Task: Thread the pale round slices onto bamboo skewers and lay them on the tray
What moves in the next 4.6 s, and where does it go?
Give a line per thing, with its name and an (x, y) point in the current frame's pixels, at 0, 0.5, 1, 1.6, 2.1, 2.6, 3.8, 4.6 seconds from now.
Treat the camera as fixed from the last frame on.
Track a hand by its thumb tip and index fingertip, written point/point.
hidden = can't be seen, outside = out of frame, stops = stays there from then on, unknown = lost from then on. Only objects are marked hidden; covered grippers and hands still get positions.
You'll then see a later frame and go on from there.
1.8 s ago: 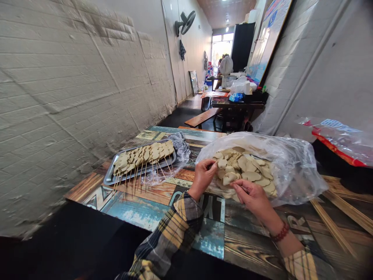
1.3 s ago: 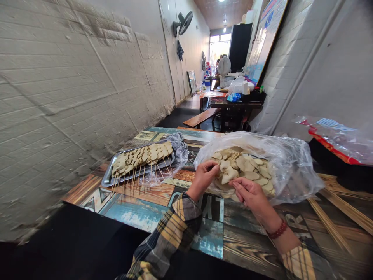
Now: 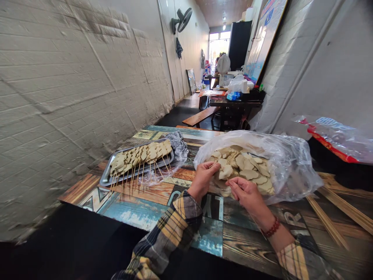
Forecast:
bamboo skewer with pale slices: (231, 184) (231, 180) (251, 176) (249, 174) stops
pale round slice: (222, 169) (223, 169) (242, 158) (241, 159) stops
left hand: (223, 164)/(220, 172) (226, 167)/(223, 175) (219, 164)/(220, 164) (224, 172)/(226, 172) (219, 164)/(218, 161) (222, 174)/(222, 172) (220, 172)/(221, 175) (219, 169)/(219, 171)
right hand: (227, 180)/(226, 187) (227, 178)/(226, 186) (248, 169)/(246, 174) (247, 168)/(243, 174) stops

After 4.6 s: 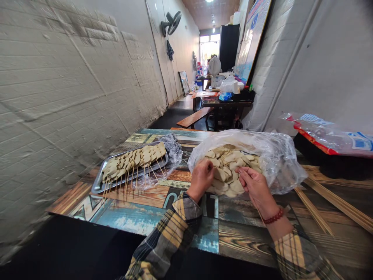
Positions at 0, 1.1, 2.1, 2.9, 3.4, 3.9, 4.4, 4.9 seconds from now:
bamboo skewer with pale slices: (240, 173) (227, 181) stops
pale round slice: (231, 159) (215, 169) stops
pale round slice: (214, 163) (205, 158) (205, 157) (208, 160) stops
left hand: (213, 169)/(213, 171) (208, 160)/(202, 159) (208, 160)/(203, 159) (212, 163)/(206, 161) (208, 160)/(204, 162) stops
right hand: (238, 168)/(237, 174) (224, 180)/(223, 186) (222, 183)/(223, 189) (223, 181)/(223, 187) stops

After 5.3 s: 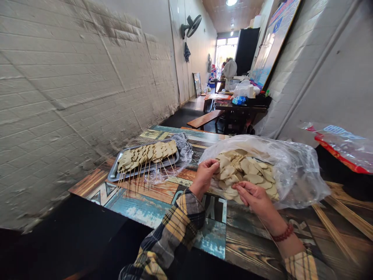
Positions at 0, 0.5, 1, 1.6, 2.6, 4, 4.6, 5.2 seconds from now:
left hand: (223, 163)/(219, 167) (221, 162)/(219, 165) (219, 163)/(221, 165) (223, 162)/(222, 166) (222, 160)/(222, 161) (222, 159)/(224, 159) (225, 162)/(227, 162) (229, 164)/(229, 164)

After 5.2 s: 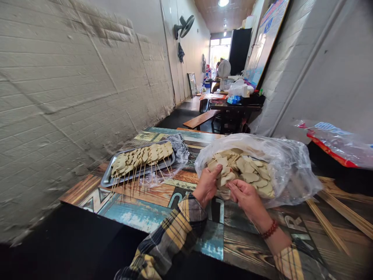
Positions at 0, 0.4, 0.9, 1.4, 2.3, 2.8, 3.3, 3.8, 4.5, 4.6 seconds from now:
bamboo skewer with pale slices: (230, 185) (232, 183) (233, 182) (245, 179) (257, 176) (255, 176) (253, 175) (248, 178) (237, 189) (237, 189)
pale round slice: (214, 166) (218, 163) (221, 163) (232, 158) (246, 150) (245, 151) (243, 152) (236, 156) (220, 170) (220, 170)
pale round slice: hidden hidden hidden hidden hidden hidden (220, 164) (220, 161) (210, 161) (210, 161)
left hand: (224, 165)/(225, 164) (226, 166)/(227, 162) (229, 169)/(227, 165) (221, 164)/(220, 165) (217, 175)/(219, 173) (227, 179)/(226, 180) (218, 167)/(219, 166) (221, 162)/(215, 162) (214, 158)/(211, 158) (213, 158)/(211, 156)
right hand: (226, 183)/(226, 189) (230, 181)/(228, 187) (233, 179)/(231, 185) (245, 175)/(242, 181) (256, 171)/(254, 177) (255, 171)/(250, 175) (253, 171)/(247, 176) (248, 174)/(243, 180) (239, 186)/(236, 193) (238, 187)/(236, 194)

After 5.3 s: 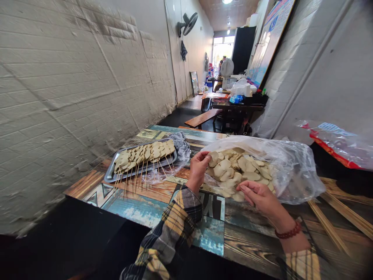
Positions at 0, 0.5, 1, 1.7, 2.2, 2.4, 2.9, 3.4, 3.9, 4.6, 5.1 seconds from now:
right hand: (238, 185)/(236, 192) (237, 184)/(235, 192) (237, 184)/(236, 190) (238, 183)/(235, 191) (237, 186)/(235, 192) (237, 185)/(235, 191) (237, 184)/(235, 191) (237, 184)/(234, 190) stops

